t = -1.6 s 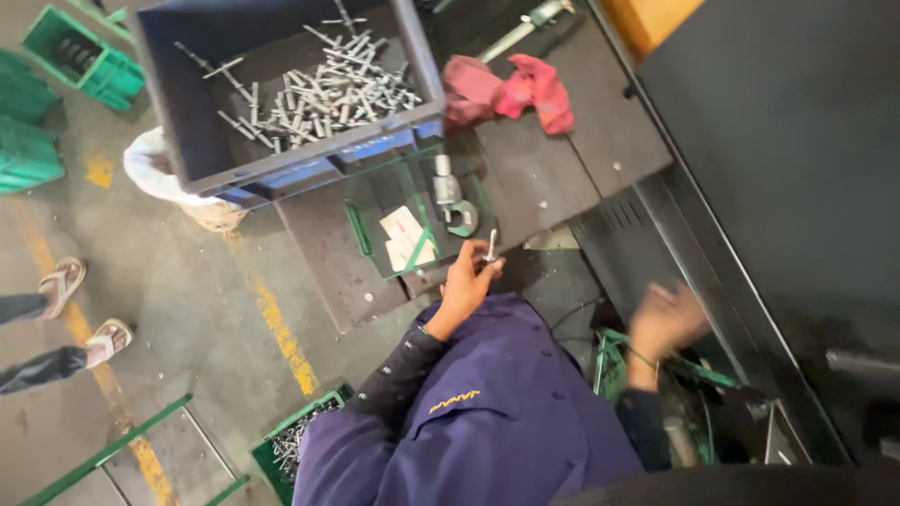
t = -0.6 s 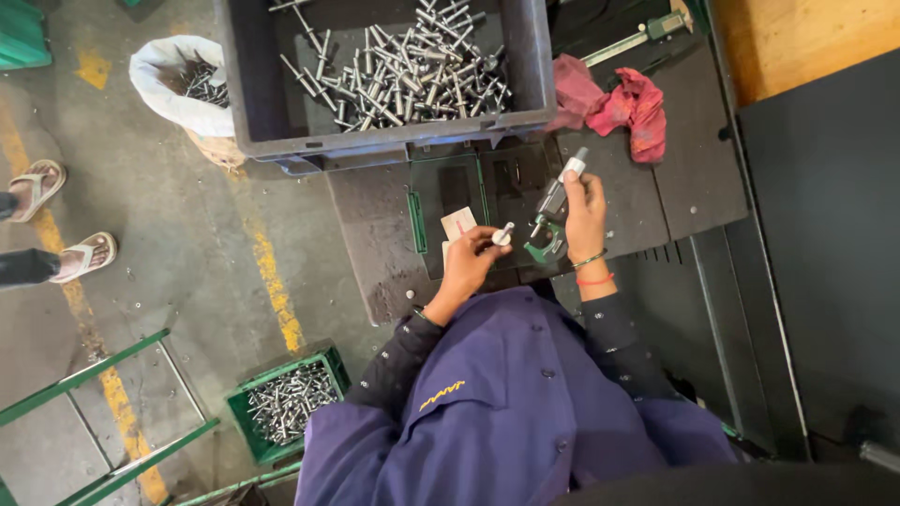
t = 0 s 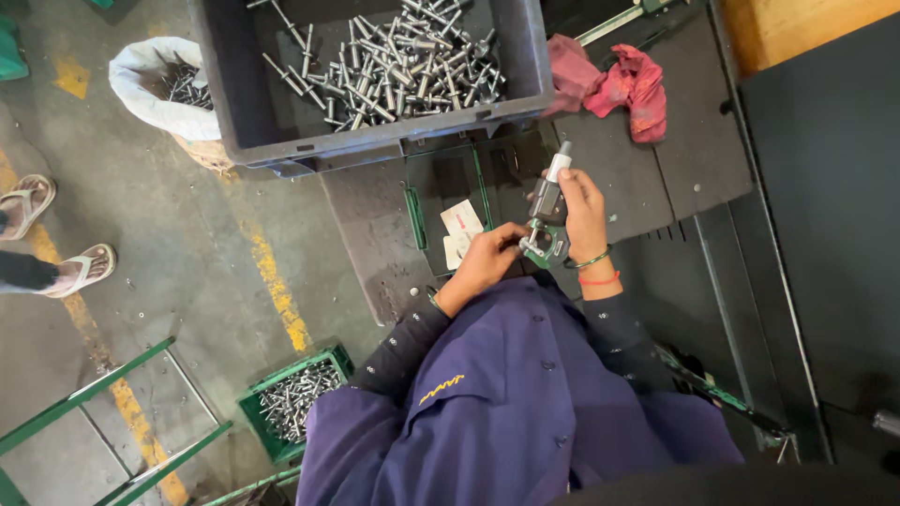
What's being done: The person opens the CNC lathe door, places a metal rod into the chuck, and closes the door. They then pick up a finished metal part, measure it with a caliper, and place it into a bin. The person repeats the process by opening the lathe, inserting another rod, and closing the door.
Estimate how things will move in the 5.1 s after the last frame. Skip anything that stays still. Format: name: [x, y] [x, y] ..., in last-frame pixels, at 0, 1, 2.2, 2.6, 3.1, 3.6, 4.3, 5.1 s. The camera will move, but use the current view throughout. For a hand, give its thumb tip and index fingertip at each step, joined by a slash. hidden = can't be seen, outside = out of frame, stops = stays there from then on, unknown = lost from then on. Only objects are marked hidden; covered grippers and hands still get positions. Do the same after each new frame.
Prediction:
right hand: [565, 172]/[546, 177] [563, 180]/[554, 183] [563, 179]/[555, 182] [566, 182]/[551, 183] [565, 180]/[556, 184] [567, 182]/[559, 183] [578, 187]/[561, 186] [575, 187]/[563, 184]

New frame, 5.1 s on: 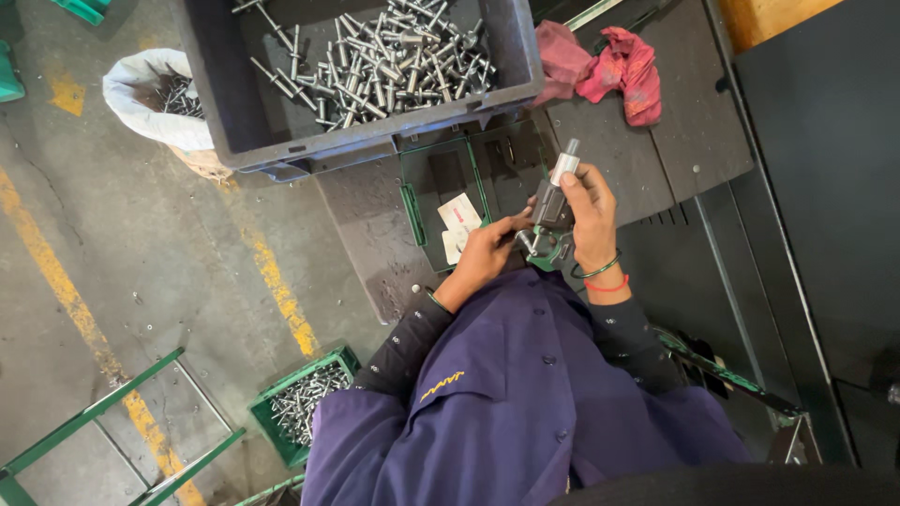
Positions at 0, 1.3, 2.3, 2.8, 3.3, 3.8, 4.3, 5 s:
shiny machined metal pin: [526, 242] [525, 243] [526, 244] [505, 235] [372, 105] hidden hidden hidden
green-framed micrometer: [551, 205] [549, 208] [549, 208] [560, 200] [501, 181] [505, 191] hidden hidden
short metal rod: hidden hidden hidden hidden hidden [583, 300] outside outside
left hand: [512, 240]/[529, 221] [510, 243]/[527, 224] [511, 243]/[528, 225] [493, 235]/[505, 219] [375, 110]/[363, 94] [518, 149]/[504, 113] [594, 475]/[622, 473] outside
right hand: [569, 178]/[556, 176] [568, 180]/[558, 176] [563, 180]/[559, 177] [582, 170]/[558, 171] [511, 176]/[516, 158] [582, 296]/[585, 284] outside outside

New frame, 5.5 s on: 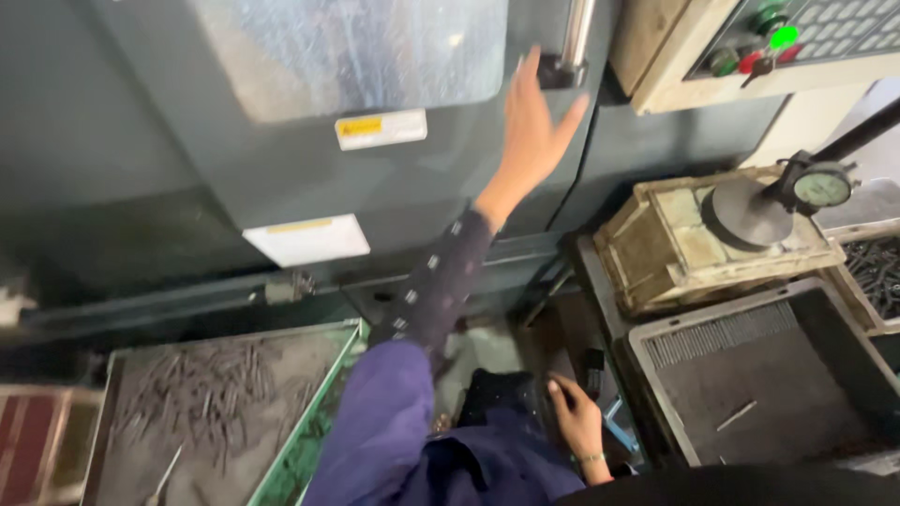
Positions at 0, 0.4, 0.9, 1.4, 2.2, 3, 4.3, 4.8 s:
grey sliding lathe door with window: [359, 105] [349, 71] [272, 69] [121, 109] [92, 125] [67, 127] hidden [352, 45]
short metal rod: [562, 392] [548, 303] [519, 197] [430, 26] outside outside hidden hidden
short metal rod with machined end: hidden hidden hidden outside outside [397, 19] [687, 150] [654, 192]
left hand: [581, 105]/[537, 61] [605, 20]/[583, 49] [390, 55]/[382, 77] [144, 126]/[136, 135] [99, 102]/[100, 121] [74, 120]/[76, 138] unknown
right hand: [551, 383]/[554, 372] [543, 301]/[544, 291] [519, 196]/[514, 187] [422, 15]/[416, 11] outside [397, 6]/outside [681, 129]/[714, 108] [649, 178]/[669, 159]

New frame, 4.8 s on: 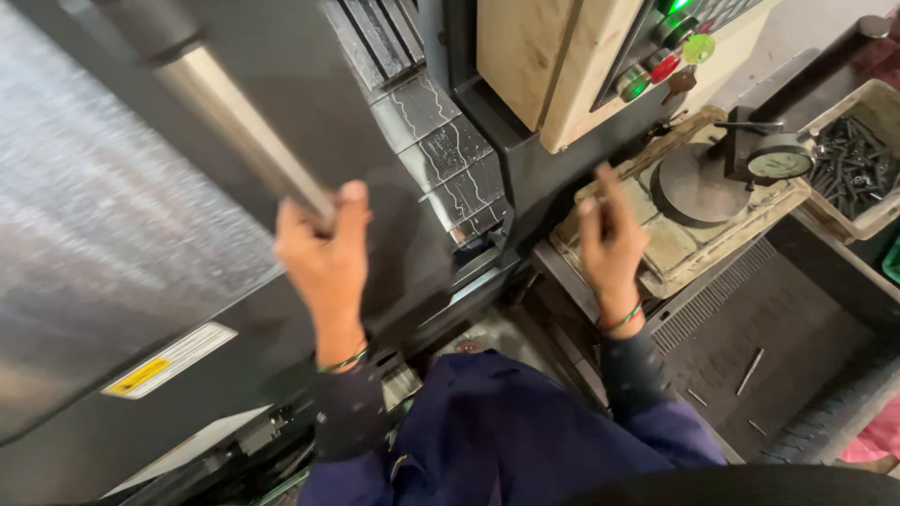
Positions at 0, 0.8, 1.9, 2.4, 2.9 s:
grey sliding lathe door with window: [169, 253] [195, 141] [190, 465] stops
short metal rod with machined end: [602, 218] [494, 293] outside outside hidden
left hand: [350, 187]/[335, 203] [500, 143]/[468, 181] outside outside outside
right hand: [589, 201]/[604, 172] [481, 300]/[477, 289] outside outside outside

